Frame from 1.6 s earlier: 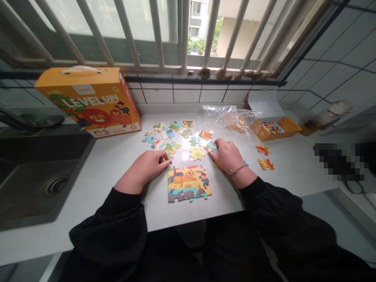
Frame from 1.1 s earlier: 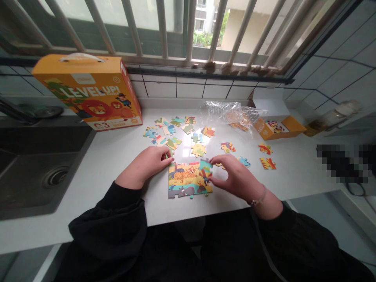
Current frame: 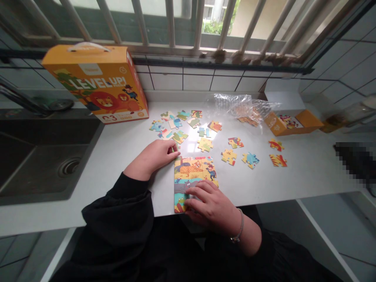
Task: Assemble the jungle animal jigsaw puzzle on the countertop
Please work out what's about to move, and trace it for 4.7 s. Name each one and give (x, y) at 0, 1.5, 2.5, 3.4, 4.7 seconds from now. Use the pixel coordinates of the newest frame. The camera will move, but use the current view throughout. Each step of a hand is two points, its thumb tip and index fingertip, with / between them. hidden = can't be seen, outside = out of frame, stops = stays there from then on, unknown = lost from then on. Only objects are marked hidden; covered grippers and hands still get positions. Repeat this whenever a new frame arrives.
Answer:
teal corner puzzle piece with red and yellow leaves: (181, 203) (186, 190) stops
right hand: (187, 209)/(187, 206) (204, 198)/(208, 203) (208, 190)/(211, 196) stops

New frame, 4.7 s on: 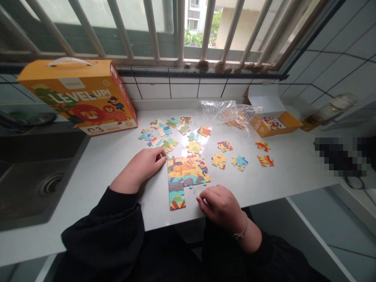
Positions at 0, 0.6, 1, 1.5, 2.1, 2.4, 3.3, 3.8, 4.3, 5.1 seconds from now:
teal and green edge puzzle piece: (173, 122) (173, 122) (173, 122) (173, 122) (173, 122) (173, 122) (173, 122) (173, 122) (174, 120) (200, 187)
left hand: (166, 159)/(165, 161) (166, 159)/(165, 160) (166, 159)/(165, 161) (152, 147)/(152, 144) (156, 149)/(156, 149) (161, 152)/(158, 152) (163, 155)/(157, 150) (173, 128)/(166, 124) (177, 124)/(168, 118) (201, 185)/(187, 179)
right hand: (199, 198)/(203, 204) (200, 198)/(203, 205) (200, 198)/(203, 205) (200, 198)/(204, 205) (200, 198)/(204, 205) (200, 197)/(203, 204) (200, 198)/(204, 205) (201, 197)/(204, 204) (201, 196)/(204, 203) (200, 197)/(203, 178)

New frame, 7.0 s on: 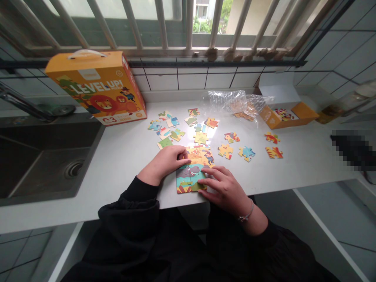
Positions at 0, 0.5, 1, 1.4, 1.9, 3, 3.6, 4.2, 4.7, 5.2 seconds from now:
green and yellow grass puzzle piece: (177, 134) (177, 134) (177, 134) (177, 134) (177, 134) (179, 132) (205, 162) (206, 178) (214, 177) (212, 180)
left hand: (190, 161)/(182, 162) (195, 169)/(183, 165) (196, 176)/(183, 166) (198, 181)/(186, 165) (197, 178)/(187, 167) (179, 139)/(173, 134) (207, 163)/(202, 154) (213, 171)/(201, 167) (204, 155)/(198, 157) (197, 163)/(195, 162)
right hand: (201, 190)/(200, 184) (201, 189)/(201, 185) (210, 185)/(217, 194) (209, 184)/(214, 193) (209, 183)/(214, 192) (210, 180)/(215, 191) (210, 175)/(219, 160) (206, 184)/(206, 171) (213, 186)/(212, 180) (213, 189)/(210, 183)

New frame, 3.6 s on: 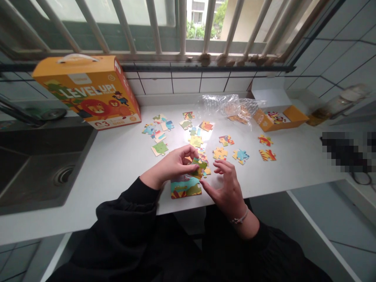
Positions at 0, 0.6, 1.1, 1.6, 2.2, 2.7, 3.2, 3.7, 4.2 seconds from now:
green and yellow grass puzzle piece: (199, 167) (199, 183) (209, 182) (207, 184) stops
left hand: (201, 168)/(197, 158) (206, 176)/(195, 171) (198, 159)/(192, 161) (191, 167)/(190, 166) (192, 167)/(189, 166) (192, 167)/(190, 166) (191, 167)/(190, 166) (187, 152)/(185, 154) (160, 148)/(151, 147)
right hand: (204, 180)/(213, 165) (200, 189)/(200, 176) (208, 190)/(207, 185) (208, 193)/(205, 188) (205, 196)/(202, 188) (205, 193)/(199, 186) (206, 192)/(200, 185) (206, 191)/(202, 182) (210, 187)/(206, 185)

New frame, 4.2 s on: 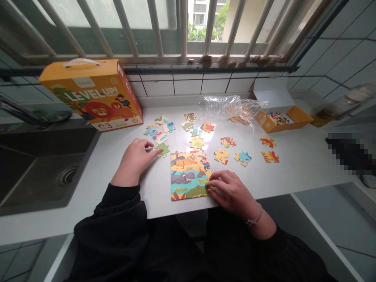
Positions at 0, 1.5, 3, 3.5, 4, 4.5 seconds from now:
green treetop puzzle piece with cream edge: (162, 149) (172, 146) hidden (149, 151) stops
cream puzzle piece with green and teal patches: (160, 121) (160, 121) (160, 121) (160, 121) (161, 116) (169, 122)
left hand: (161, 149)/(153, 148) (174, 138)/(175, 137) (157, 142)/(160, 139) (158, 125)/(157, 123) (160, 123)/(160, 116) (165, 123)/(163, 124)

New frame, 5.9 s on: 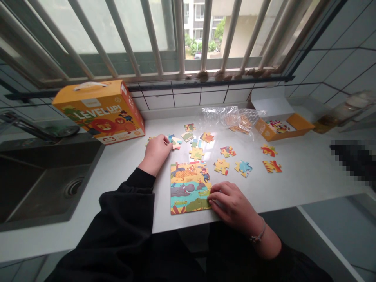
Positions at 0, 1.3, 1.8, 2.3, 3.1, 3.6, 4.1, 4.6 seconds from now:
green and cream foliage puzzle piece: (187, 136) (190, 137) (191, 134) (194, 133) (187, 142) (176, 158) stops
left hand: (172, 145)/(170, 144) (187, 142)/(186, 133) (188, 139)/(185, 133) (190, 135)/(189, 134) (185, 139)/(182, 137) (173, 155)/(174, 155) (173, 156)/(174, 156) (179, 162)/(179, 158)

